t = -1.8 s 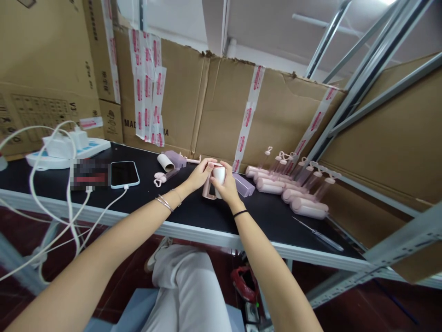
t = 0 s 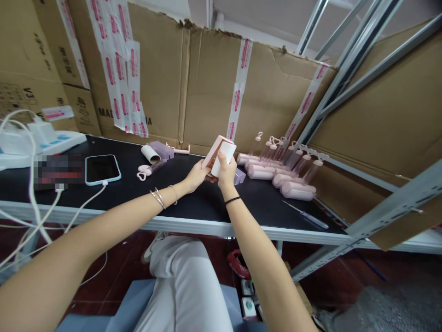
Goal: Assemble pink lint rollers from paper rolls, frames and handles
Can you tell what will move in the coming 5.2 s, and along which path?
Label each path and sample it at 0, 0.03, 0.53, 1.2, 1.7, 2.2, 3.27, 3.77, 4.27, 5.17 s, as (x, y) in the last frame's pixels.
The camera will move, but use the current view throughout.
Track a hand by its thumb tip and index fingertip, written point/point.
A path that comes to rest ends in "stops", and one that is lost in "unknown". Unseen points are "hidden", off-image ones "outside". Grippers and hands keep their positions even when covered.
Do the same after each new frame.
white paper roll: (224, 157) (224, 157) (227, 158) (225, 160) (224, 161) (215, 161) (206, 165) (212, 159) (220, 154) (220, 156)
pink roller frame: (212, 153) (212, 153) (216, 155) (216, 157) (215, 158) (208, 160) (197, 165) (204, 158) (212, 154) (213, 157)
translucent purple roller cover: (239, 176) (239, 176) (239, 176) (239, 176) (239, 176) (239, 176) (209, 165) (214, 159) (222, 153) (223, 155)
translucent handle with pink loop: (153, 168) (153, 168) (153, 168) (153, 168) (153, 168) (153, 168) (153, 168) (153, 168) (150, 166) (196, 161)
right hand: (219, 150)/(218, 154) (219, 150)/(218, 154) (224, 150)/(220, 155) (224, 152)/(220, 157) (223, 154)/(219, 159) (221, 155)/(217, 160) (202, 173)/(204, 169) (210, 160)/(207, 166) (221, 155)/(215, 161) (223, 159)/(221, 161)

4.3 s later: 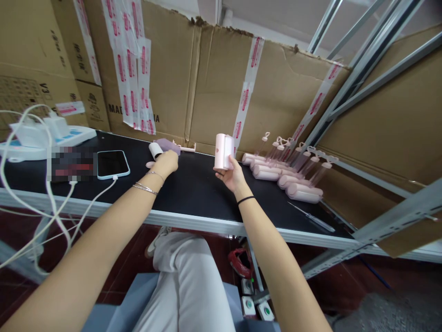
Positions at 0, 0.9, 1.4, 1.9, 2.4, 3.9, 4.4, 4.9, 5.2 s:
white paper roll: (227, 152) (227, 155) (226, 154) (225, 156) (216, 165) hidden hidden hidden hidden
pink roller frame: (220, 152) (220, 156) (219, 155) (217, 158) (211, 164) hidden hidden hidden hidden
translucent purple roller cover: (231, 151) (231, 154) (230, 153) (228, 155) (221, 162) hidden hidden hidden hidden
translucent handle with pink loop: (159, 162) (204, 159) (203, 157) (204, 159) (197, 143) hidden hidden hidden hidden
white paper roll: (155, 150) (155, 150) (155, 150) (155, 150) (155, 150) hidden (219, 169) (224, 167) (220, 163)
round pink end cap: (153, 169) (153, 169) (153, 169) (153, 169) (153, 169) (153, 169) (153, 169) (178, 168) (204, 170)
left hand: (186, 163)/(182, 162) (203, 166)/(205, 158) (201, 164)/(205, 157) (201, 166)/(207, 162) (200, 152)/(209, 154) unknown
right hand: (229, 154)/(222, 159) (230, 157)/(227, 160) (228, 157)/(226, 159) (224, 159)/(223, 158) (215, 162)/(218, 161) (239, 158)/(246, 147) (216, 158)/(219, 162) (222, 158)/(226, 158) (222, 156)/(228, 157)

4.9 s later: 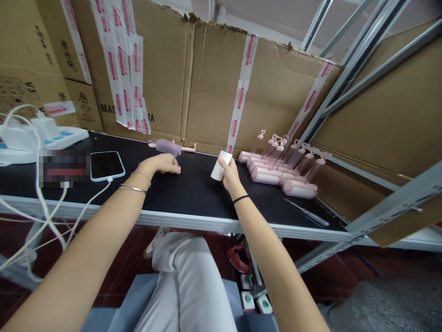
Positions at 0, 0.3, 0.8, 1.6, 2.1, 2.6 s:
white paper roll: (221, 166) (218, 162) (219, 165) (230, 165) (222, 164) (216, 170)
round pink end cap: (175, 169) (202, 170) (203, 181) (210, 175) (208, 165) (208, 174)
left hand: (180, 172)/(177, 171) (204, 178)/(207, 166) (209, 169)/(209, 159) (213, 180)/(211, 175) (212, 172)/(212, 158) (215, 183)/(216, 164)
right hand: (219, 157)/(223, 158) (219, 156)/(225, 156) (223, 156)/(219, 159) (238, 158)/(233, 160) (228, 157)/(224, 159) (217, 159)/(215, 164)

